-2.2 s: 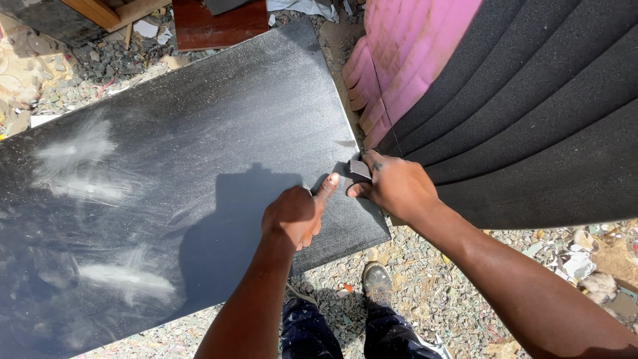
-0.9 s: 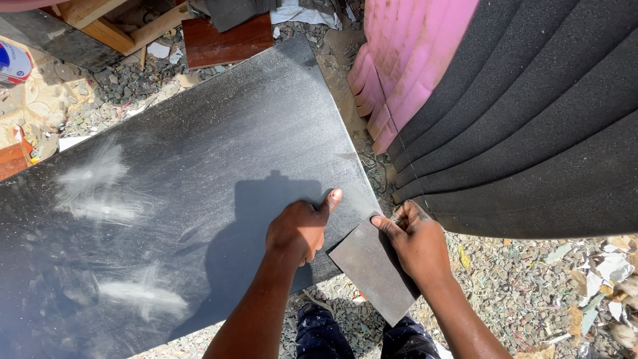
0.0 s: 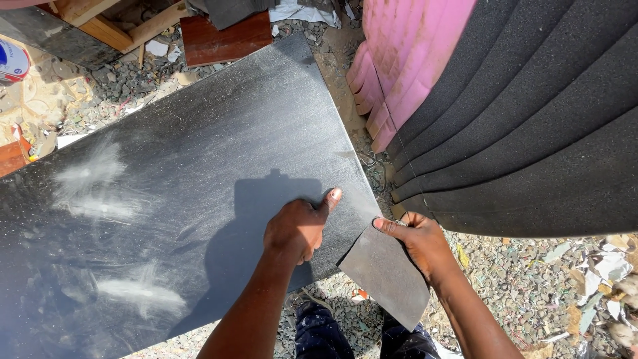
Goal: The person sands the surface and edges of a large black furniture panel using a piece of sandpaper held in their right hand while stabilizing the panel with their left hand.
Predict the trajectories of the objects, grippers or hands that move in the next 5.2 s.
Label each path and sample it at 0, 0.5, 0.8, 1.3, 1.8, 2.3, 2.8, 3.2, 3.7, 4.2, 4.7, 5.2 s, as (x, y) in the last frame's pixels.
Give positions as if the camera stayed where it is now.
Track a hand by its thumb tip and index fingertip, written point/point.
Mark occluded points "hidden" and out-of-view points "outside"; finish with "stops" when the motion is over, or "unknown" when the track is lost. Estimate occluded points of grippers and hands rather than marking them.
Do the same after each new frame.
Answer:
gray sandpaper sheet: (385, 275) (366, 252) (364, 246) (373, 276) (364, 251) (376, 279) (361, 238) (358, 205) (342, 185) (363, 195) (345, 183) (345, 206)
left hand: (334, 188)/(321, 243) (336, 186)/(322, 244) (337, 187)/(322, 245) (337, 187)/(322, 241) (336, 188)/(322, 242) (337, 187)/(324, 238) (337, 184)/(316, 225) (330, 184)/(320, 235) (333, 191)/(311, 240) (307, 93)/(290, 62) (305, 82)/(283, 46) (302, 80)/(281, 46)
right hand: (368, 220)/(393, 230) (361, 204)/(386, 216) (363, 203)/(388, 216) (373, 221)/(396, 239) (368, 204)/(391, 224) (377, 223)/(399, 244) (360, 189)/(387, 207) (341, 154)/(371, 169) (325, 145)/(361, 154) (342, 157)/(374, 164) (336, 148)/(370, 159) (349, 158)/(377, 178)

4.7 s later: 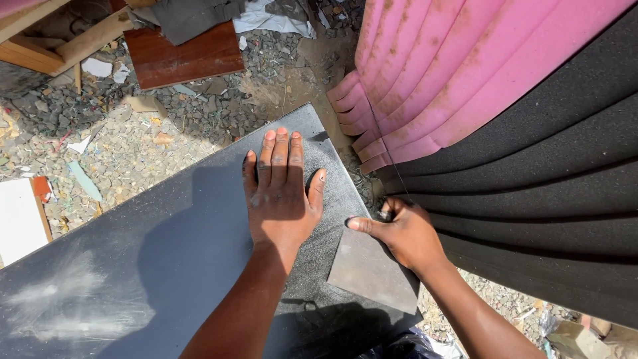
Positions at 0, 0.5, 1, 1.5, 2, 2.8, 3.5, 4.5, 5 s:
gray sandpaper sheet: (374, 267) (379, 296) (366, 285) (374, 290) (392, 294) (400, 240) (374, 212) (395, 254) (405, 275)
right hand: (360, 229)/(395, 235) (375, 239)/(407, 258) (369, 235)/(402, 253) (382, 272)/(403, 281) (398, 302)/(396, 268) (377, 240)/(403, 238) (365, 228)/(378, 189) (375, 234)/(391, 236) (381, 245)/(396, 252)

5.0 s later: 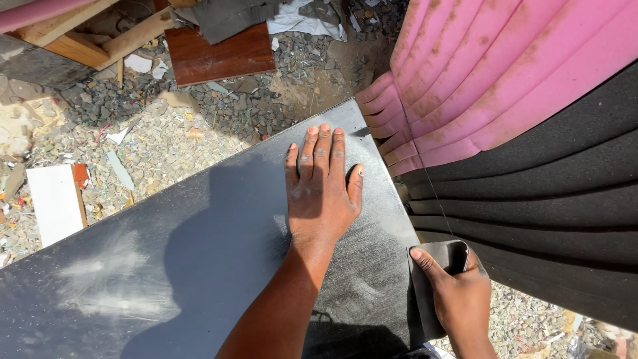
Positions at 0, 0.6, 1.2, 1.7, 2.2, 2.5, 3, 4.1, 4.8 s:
gray sandpaper sheet: (437, 279) (377, 152) (393, 193) (386, 164) (383, 151) (383, 138) (383, 115) (372, 124) (381, 162)
left hand: (359, 167)/(337, 133) (345, 168)/(333, 135) (355, 179)/(334, 134) (358, 179)/(335, 134) (360, 176)/(335, 134) (363, 171)/(336, 135) (370, 170)/(339, 137) (376, 169)/(322, 125) (374, 171)/(325, 128)
right hand: (412, 248)/(427, 256) (350, 125)/(382, 128) (361, 151)/(387, 162) (349, 133)/(380, 136) (348, 126)/(373, 128) (347, 114)/(371, 117) (362, 126)/(378, 114) (351, 130)/(369, 102) (355, 130)/(369, 134)

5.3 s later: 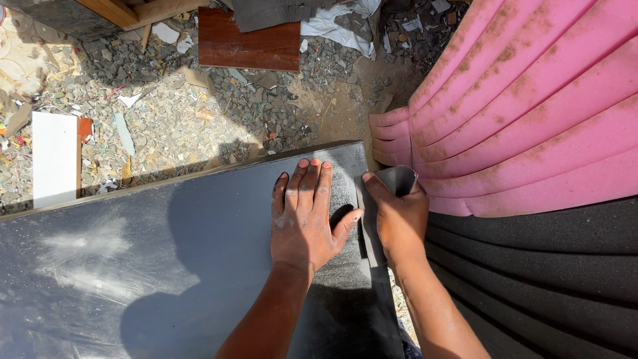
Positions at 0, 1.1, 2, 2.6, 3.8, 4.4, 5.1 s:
gray sandpaper sheet: (384, 204) (377, 186) (361, 147) (391, 211) (397, 215) (377, 197) (369, 192)
left hand: (361, 212)/(328, 163) (365, 217)/(329, 165) (366, 216)/(326, 164) (367, 215)/(328, 163) (358, 203)/(330, 165) (355, 200)/(333, 165) (358, 205)/(332, 164)
right hand: (364, 169)/(377, 181) (358, 186)/(382, 170) (345, 157)/(377, 131) (363, 194)/(398, 177) (393, 184)/(414, 170) (363, 165)/(386, 167) (365, 159)/(389, 157)

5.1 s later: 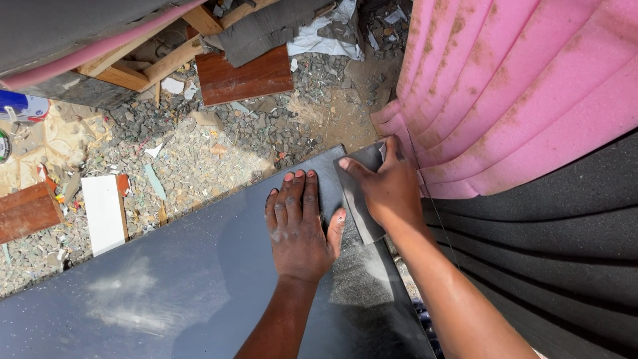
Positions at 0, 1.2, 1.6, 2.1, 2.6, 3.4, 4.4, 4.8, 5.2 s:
gray sandpaper sheet: (361, 191) (313, 237) (289, 225) (297, 205) (308, 184) (314, 173) (310, 171) (315, 165) (317, 185)
left hand: (345, 207)/(312, 172) (345, 197)/(318, 190) (322, 232)/(314, 200) (339, 221)/(340, 191) (339, 212)/(346, 188) (341, 209)/(350, 183) (338, 210)/(351, 182) (330, 204)/(348, 185) (336, 217)/(348, 200)
right hand: (348, 159)/(374, 152) (379, 209)/(387, 202) (386, 205)/(382, 201) (386, 206)/(383, 206) (386, 205)/(387, 201) stops

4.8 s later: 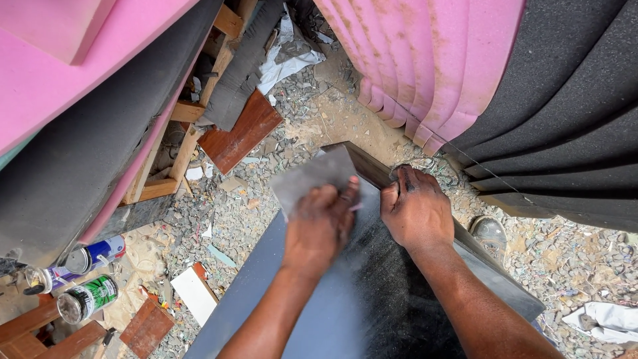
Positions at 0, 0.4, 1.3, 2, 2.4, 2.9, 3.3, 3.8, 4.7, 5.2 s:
gray sandpaper sheet: (315, 184) (327, 199) (367, 230) (518, 217) (497, 272) (453, 243) (446, 241) (433, 227) (426, 217) (431, 226)
left hand: (346, 209)/(353, 184) (359, 217)/(362, 196) (410, 246)/(398, 225) (480, 262)/(470, 249) (372, 179)/(328, 158) (342, 189)/(312, 169) (344, 186)/(314, 168) stops
right hand: (393, 183)/(395, 179) (393, 183)/(393, 179) (427, 171)/(413, 184) (543, 237)/(520, 225) (511, 294)/(489, 275) (449, 249)/(434, 239) (359, 187)/(358, 187) (432, 233)/(422, 232) (416, 223)/(406, 220) (416, 225)/(406, 214)

